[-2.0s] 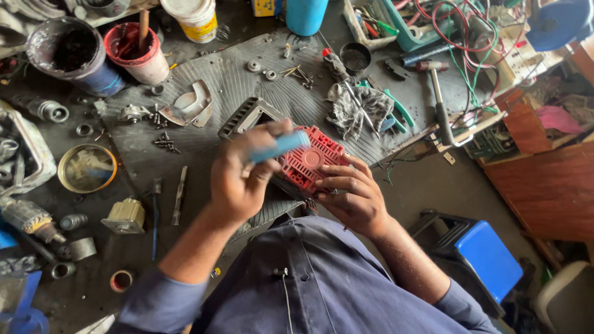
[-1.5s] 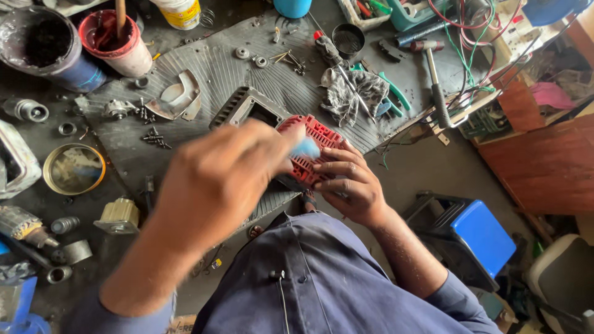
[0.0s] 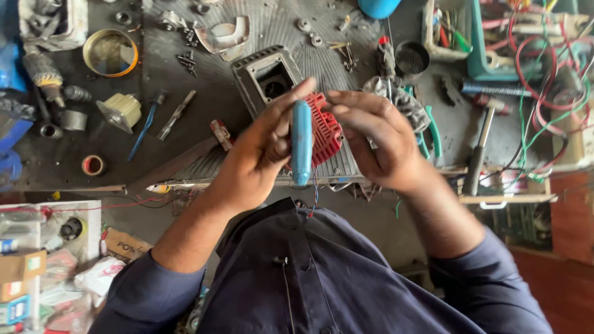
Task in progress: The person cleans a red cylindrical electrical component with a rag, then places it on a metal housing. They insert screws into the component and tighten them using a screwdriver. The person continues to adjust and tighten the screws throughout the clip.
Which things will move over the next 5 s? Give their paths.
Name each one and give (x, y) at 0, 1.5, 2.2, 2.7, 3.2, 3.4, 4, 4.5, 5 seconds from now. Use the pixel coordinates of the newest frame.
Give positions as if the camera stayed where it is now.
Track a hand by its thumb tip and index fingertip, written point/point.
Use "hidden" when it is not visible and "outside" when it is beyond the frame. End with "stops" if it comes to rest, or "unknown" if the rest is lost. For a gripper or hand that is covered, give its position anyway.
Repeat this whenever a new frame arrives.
blue T-handle screwdriver: (302, 143) (305, 149) (303, 159) (301, 155) (321, 147) (304, 143) (299, 143) (304, 145) (288, 145)
left hand: (295, 157)/(307, 118) (291, 157)/(281, 114) (284, 168)/(273, 121) (326, 220)/(265, 153) (282, 166)/(291, 140) (291, 159)/(290, 144) (303, 151)/(306, 150) (305, 150)/(301, 149) (311, 158)/(292, 154)
right hand: (336, 132)/(331, 113) (296, 169)/(294, 159) (289, 169)/(297, 148) (283, 177)/(292, 151) (301, 169)/(293, 164) (294, 170)/(296, 150) (300, 166)/(294, 148) (290, 169)/(296, 145) (290, 166)/(302, 150)

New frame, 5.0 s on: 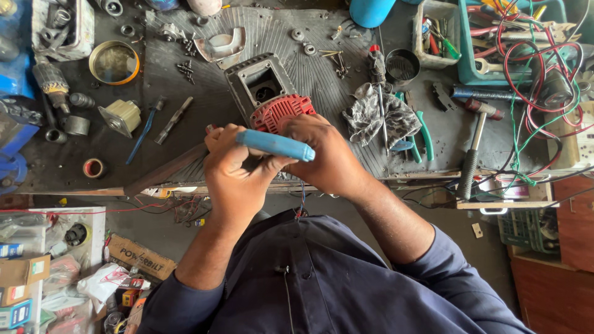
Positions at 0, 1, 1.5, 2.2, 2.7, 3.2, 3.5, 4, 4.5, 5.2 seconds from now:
blue T-handle screwdriver: (275, 145) (276, 146) (292, 150) (291, 152) (303, 146) (290, 157) (290, 145) (285, 145) stops
left hand: (296, 156)/(277, 153) (257, 132)/(258, 106) (275, 142)/(262, 108) (275, 181)/(266, 135) (289, 165)/(275, 130) (267, 147)/(257, 107) (308, 188)/(252, 133) (262, 153)/(259, 112) (294, 186)/(243, 133) (290, 188)/(253, 129)
right hand: (278, 166)/(289, 150) (271, 168)/(280, 147) (277, 174)/(283, 146) (276, 176)/(285, 151) (281, 171)/(290, 143) (275, 171)/(282, 139) (274, 170)/(282, 138) (271, 170)/(280, 146) stops

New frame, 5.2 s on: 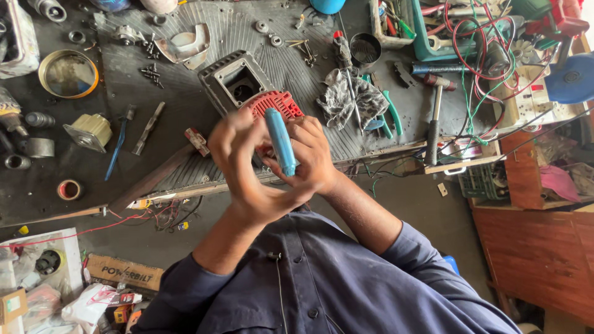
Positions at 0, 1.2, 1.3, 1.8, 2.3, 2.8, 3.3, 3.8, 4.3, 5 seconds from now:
blue T-handle screwdriver: (280, 142) (284, 152) (280, 149) (278, 149) (278, 150) (278, 149) (277, 156) (279, 154) (283, 138) (270, 146)
left hand: (298, 176)/(258, 130) (272, 156)/(245, 125) (262, 151)/(242, 116) (264, 143)/(244, 113) (256, 147)/(250, 118) (262, 135)/(240, 105) (273, 152)/(246, 130) (273, 147)/(234, 108) (274, 162)/(236, 139) (249, 130)/(253, 107)

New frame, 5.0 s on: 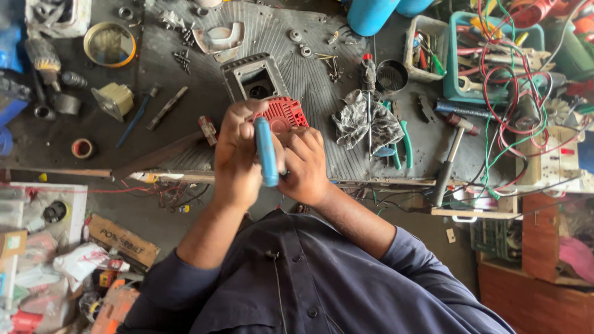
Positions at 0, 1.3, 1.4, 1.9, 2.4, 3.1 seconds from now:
blue T-handle screwdriver: (266, 151) (269, 135) (270, 150) (275, 151) (269, 154) (288, 151)
left hand: (245, 131)/(258, 110) (271, 162)/(242, 135) (249, 139)/(241, 110) (251, 148)/(246, 110) (264, 156)/(248, 110) (268, 146)/(284, 137)
right hand: (266, 166)/(271, 146) (261, 158)/(279, 141) (262, 157)/(281, 140) (263, 159)/(284, 135) (260, 160)/(282, 139) (271, 157)/(284, 133)

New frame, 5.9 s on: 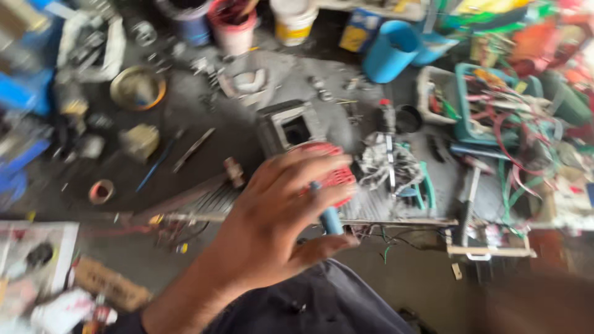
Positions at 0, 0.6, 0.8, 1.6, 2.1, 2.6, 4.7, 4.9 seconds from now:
blue T-handle screwdriver: (327, 210) (338, 233) (323, 220) (349, 184) (378, 157) (396, 171) hidden hidden
left hand: (356, 241)/(354, 185) (357, 234)/(339, 233) (351, 239)/(337, 233) (315, 202)/(316, 189) (364, 177)/(361, 158) (373, 179)/(366, 163) (358, 165)/(353, 153) (362, 165)/(357, 150)
right hand: (480, 233)/(579, 206) (311, 208)/(349, 161) (316, 214)/(317, 183) (354, 197)/(327, 175) (397, 162)/(367, 160) (437, 176)/(399, 170) unknown

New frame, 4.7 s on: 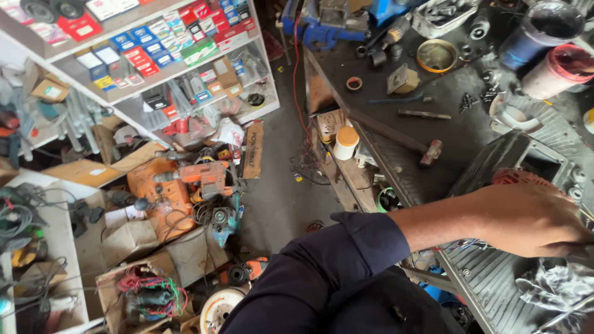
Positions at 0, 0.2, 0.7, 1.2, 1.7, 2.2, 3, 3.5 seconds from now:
left hand: (574, 258)/(580, 247) (579, 262)/(587, 250) (569, 241)/outside outside outside outside (581, 269)/outside outside

